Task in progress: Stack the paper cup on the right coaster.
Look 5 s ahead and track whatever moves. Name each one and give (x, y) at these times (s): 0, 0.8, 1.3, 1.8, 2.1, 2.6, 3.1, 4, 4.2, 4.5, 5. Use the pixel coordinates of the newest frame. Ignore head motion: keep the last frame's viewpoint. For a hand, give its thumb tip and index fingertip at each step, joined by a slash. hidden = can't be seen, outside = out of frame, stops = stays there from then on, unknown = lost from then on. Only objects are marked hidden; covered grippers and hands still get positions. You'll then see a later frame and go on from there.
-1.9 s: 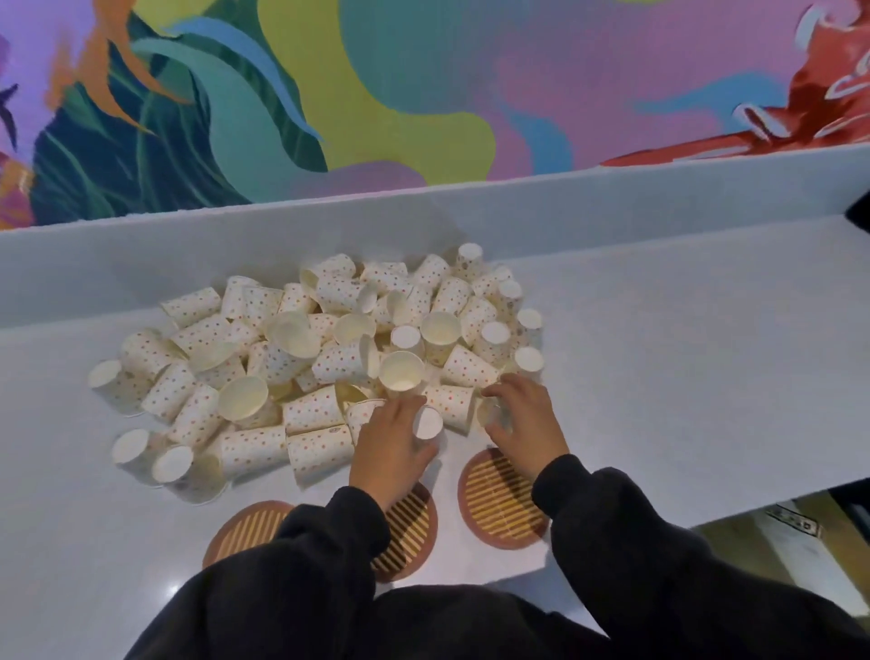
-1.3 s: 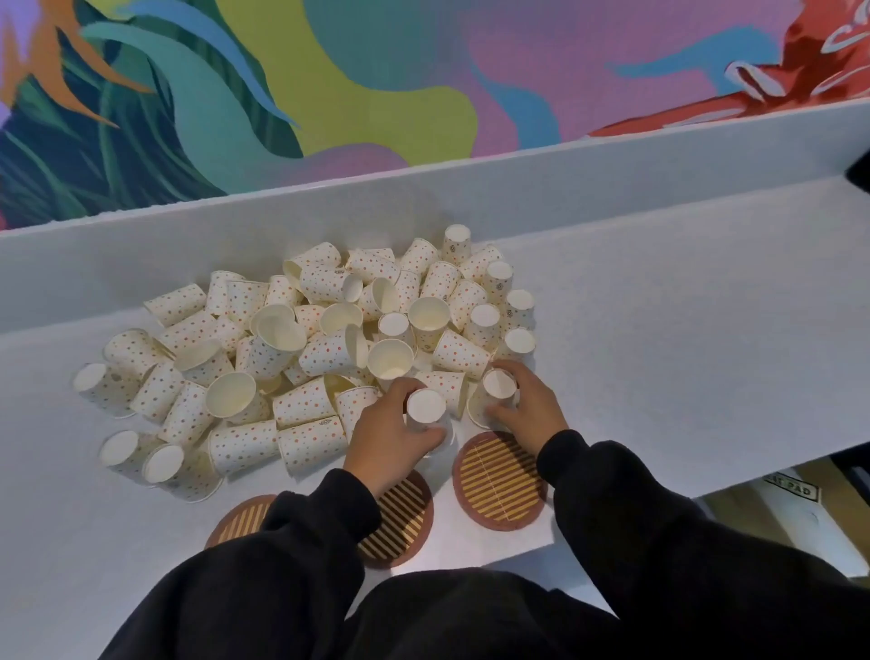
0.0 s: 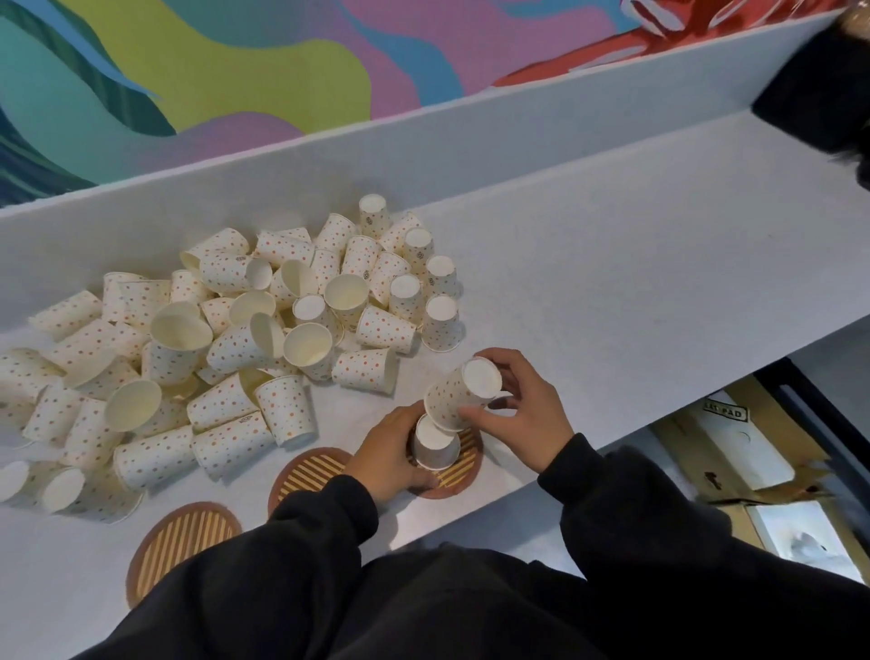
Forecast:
dotted paper cup: (462, 393) (433, 440) (435, 447) (435, 447) (435, 447) hidden hidden hidden hidden hidden hidden
dotted paper cup: (364, 370) (382, 376) (383, 385) (397, 393) (372, 390) (403, 415) (437, 436) stops
dotted paper cup: (440, 320) (440, 320) (441, 318) (480, 352) (457, 416) (439, 443) hidden hidden hidden hidden hidden
left hand: (443, 481)/(434, 405) (371, 411)/(365, 367) (383, 407)/(370, 370) (407, 411)/(386, 365) (381, 384)/(325, 348) (429, 424)/(399, 377) (456, 444)/(433, 396) (451, 456)/(431, 407) (440, 465)/(424, 410) stops
right hand: (461, 411)/(479, 358) (432, 470)/(439, 404) (423, 330)/(449, 290) (470, 363)/(482, 323) (452, 439)/(462, 386) (430, 466)/(435, 412) (435, 469)/(439, 414) (440, 465)/(432, 413) stops

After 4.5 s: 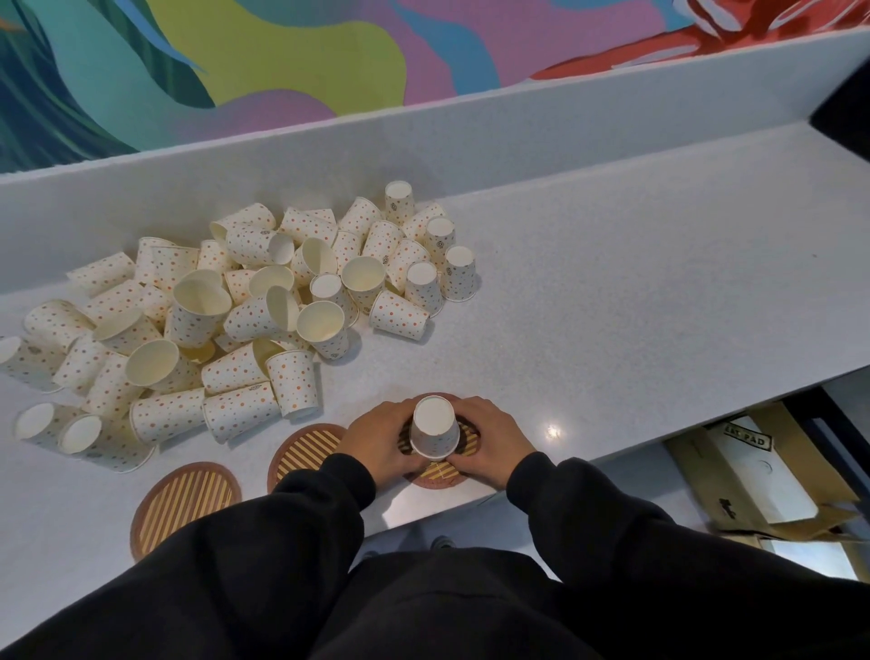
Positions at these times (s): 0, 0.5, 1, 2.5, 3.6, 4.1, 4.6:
dotted paper cup: (398, 316) (398, 316) (406, 318) (430, 390) (425, 438) hidden hidden
dotted paper cup: (423, 284) (423, 284) (423, 284) (489, 328) (436, 411) (432, 422) (433, 422)
left hand: (438, 453)/(430, 397) (436, 450)/(427, 396) (379, 338)/(397, 303) (440, 406)/(418, 355) (441, 455)/(422, 405) (435, 456)/(420, 401) (380, 353)/(380, 324)
right hand: (440, 454)/(438, 405) (441, 455)/(441, 405) (432, 312)/(440, 278) (498, 328)/(514, 294) (433, 428)/(439, 374) (424, 437)/(429, 387) (456, 307)/(471, 278)

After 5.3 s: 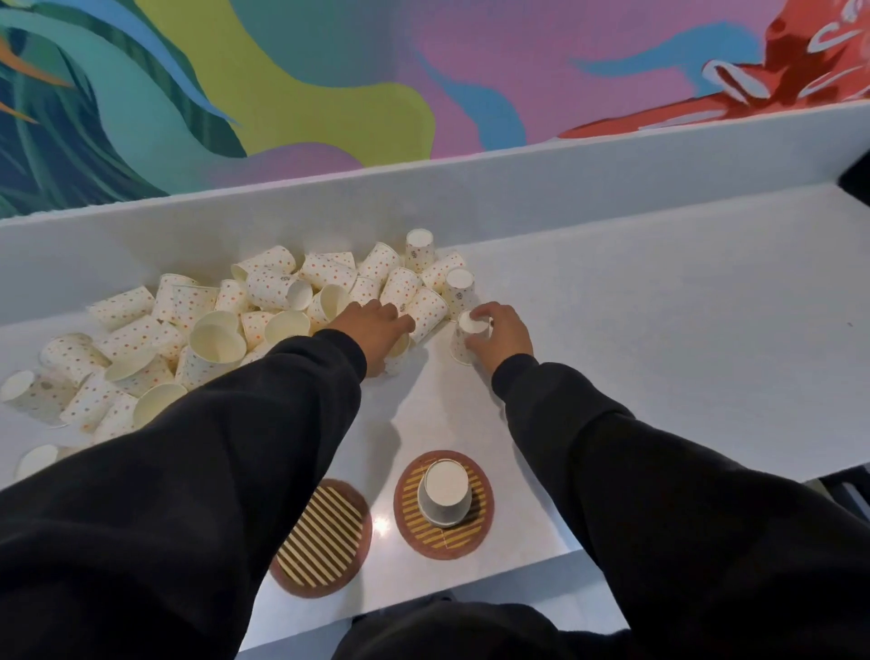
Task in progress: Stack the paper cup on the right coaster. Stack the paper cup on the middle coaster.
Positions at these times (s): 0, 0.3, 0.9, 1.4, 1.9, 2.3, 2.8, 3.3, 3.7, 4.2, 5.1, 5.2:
dotted paper cup: (396, 340) (420, 336) (444, 487) (444, 503) hidden hidden hidden hidden hidden hidden hidden hidden
dotted paper cup: (472, 335) (486, 349) (508, 400) (467, 467) (445, 486) (443, 494) stops
dotted paper cup: (342, 342) (342, 342) (342, 342) (342, 342) (342, 342) (342, 342) (342, 342) (340, 336) (356, 347) (359, 355) (436, 394) (423, 384)
dotted paper cup: (336, 382) (336, 382) (336, 382) (336, 382) (336, 382) (336, 382) (336, 382) (337, 373) (399, 367) (443, 369) (506, 371) (507, 369)
left hand: (376, 355)/(407, 325) (414, 369)/(419, 300) (470, 524)/(439, 447) (477, 534)/(445, 457) (464, 521)/(450, 461) (459, 537)/(438, 455) (315, 375)/(322, 327) (310, 341)/(345, 319) (326, 350)/(355, 319) (341, 344)/(360, 326) (441, 410)/(409, 343) (435, 399)/(417, 352)
right hand: (469, 334)/(474, 316) (481, 349)/(503, 318) (520, 416)/(545, 360) (466, 488)/(480, 425) (439, 510)/(441, 450) (441, 519)/(446, 437) (346, 390)/(354, 339) (329, 396)/(342, 339) (391, 384)/(386, 333) (446, 380)/(465, 354) (490, 408)/(492, 376) (493, 402)/(496, 374)

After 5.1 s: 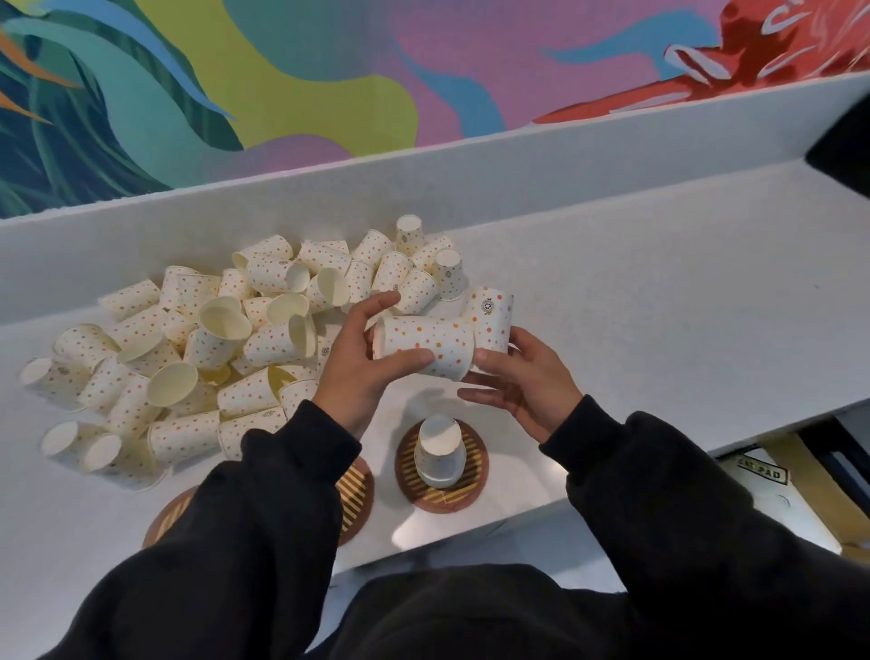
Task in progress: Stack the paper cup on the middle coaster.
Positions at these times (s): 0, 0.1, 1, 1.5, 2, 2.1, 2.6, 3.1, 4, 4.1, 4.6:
dotted paper cup: (426, 346) (413, 337) (437, 438) (442, 450) hidden hidden hidden hidden hidden hidden hidden
dotted paper cup: (488, 324) (489, 322) (487, 361) (468, 393) (444, 438) (442, 442) (441, 442) (434, 446) stops
dotted paper cup: (217, 332) (217, 332) (217, 332) (217, 332) (217, 332) (217, 332) (217, 332) (217, 332) (204, 314) (201, 314) (275, 316)
dotted paper cup: (299, 397) (299, 397) (299, 397) (299, 397) (299, 397) (299, 397) (299, 397) (299, 397) (304, 393) (305, 386) (309, 375)
left hand: (429, 354)/(399, 303) (423, 343)/(407, 310) (459, 453)/(443, 400) (461, 474)/(443, 417) (460, 483)/(443, 427) (458, 483)/(442, 426) (450, 482)/(439, 418) (266, 370)/(256, 327) (273, 361)/(277, 321) (273, 357)/(276, 310) (268, 342)/(261, 296)
right hand: (474, 356)/(477, 333) (477, 350)/(480, 331) (473, 396)/(495, 347) (459, 424)/(477, 367) (439, 467)/(447, 410) (441, 470)/(447, 414) (438, 477)/(441, 403) (311, 383)/(321, 352) (285, 410)/(326, 395) (293, 404)/(328, 387) (299, 387)/(340, 365)

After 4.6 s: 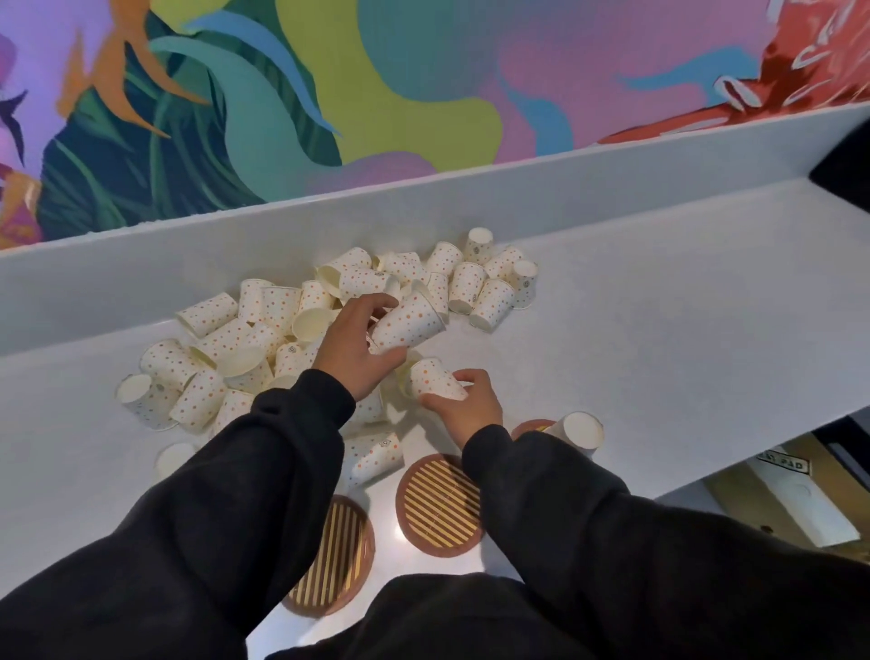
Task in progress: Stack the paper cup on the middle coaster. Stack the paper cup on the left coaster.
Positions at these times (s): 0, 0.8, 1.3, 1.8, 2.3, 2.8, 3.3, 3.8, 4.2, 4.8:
dotted paper cup: (405, 325) (482, 349) (613, 417) (592, 446) (583, 464) hidden hidden hidden hidden hidden
dotted paper cup: (435, 382) (578, 391) (696, 383) (684, 389) (621, 421) (586, 439) stops
dotted paper cup: (466, 369) (466, 369) (466, 369) (466, 369) (466, 369) (466, 369) (466, 369) (431, 381) (430, 385) (454, 382)
dotted paper cup: (372, 459) (372, 459) (372, 459) (372, 459) (372, 459) (372, 459) (372, 459) (372, 459) (384, 454) (435, 469)
left hand: (403, 351)/(395, 306) (482, 350)/(472, 307) (616, 430)/(605, 377) (608, 453)/(583, 404) (591, 467)/(568, 407) (578, 471)/(557, 419) (473, 415)/(465, 392) (388, 457)/(378, 411) (384, 473)/(382, 420) (455, 485)/(426, 436)
right hand: (424, 394)/(456, 372) (568, 406)/(595, 364) (678, 397)/(725, 358) (667, 407)/(690, 354) (607, 437)/(614, 384) (579, 459)/(582, 407) (583, 381)/(593, 338) (412, 390)/(430, 362) (412, 401)/(442, 376) (439, 397)/(466, 368)

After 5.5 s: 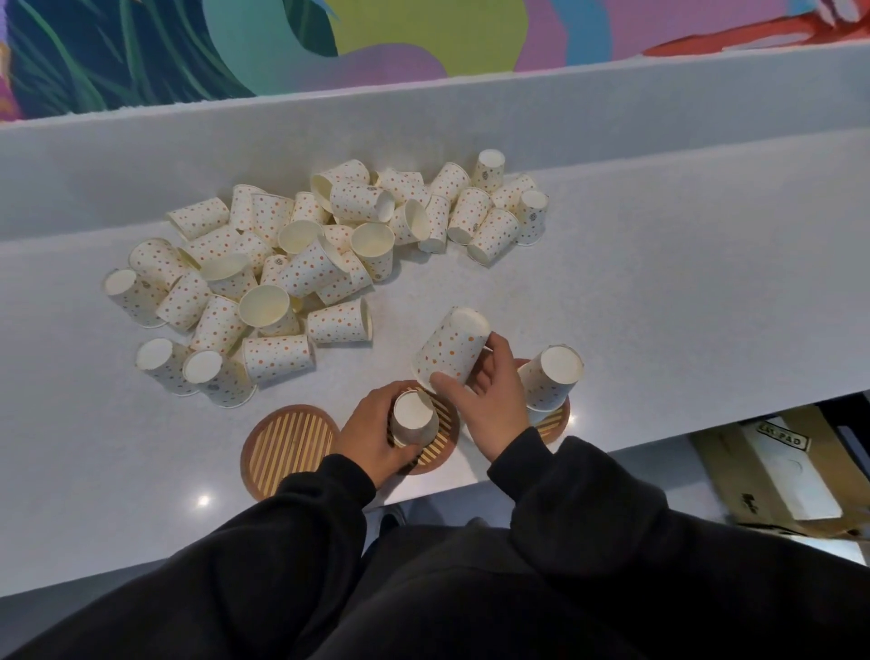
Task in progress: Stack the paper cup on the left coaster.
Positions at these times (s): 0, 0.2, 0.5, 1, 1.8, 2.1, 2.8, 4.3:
dotted paper cup: (451, 348) (429, 385) (416, 408) (415, 419) (410, 418) (410, 418) (410, 418) hidden
dotted paper cup: (339, 324) (339, 324) (339, 324) (339, 324) (375, 338) (374, 319) (407, 336) hidden
dotted paper cup: (277, 357) (277, 357) (277, 357) (277, 357) (277, 357) (277, 357) (249, 348) (413, 412)
left hand: (426, 445)/(413, 387) (426, 442)/(409, 387) (419, 446)/(389, 375) (353, 368)/(351, 316) (369, 358)/(368, 313) (374, 336)/(357, 302) (281, 376)/(301, 333) (427, 434)/(407, 385)
right hand: (434, 378)/(471, 333) (420, 414)/(448, 358) (409, 438)/(427, 381) (411, 448)/(422, 389) (435, 380)/(440, 336) (381, 361)/(376, 296) (404, 346)/(421, 297) (418, 443)/(423, 391)

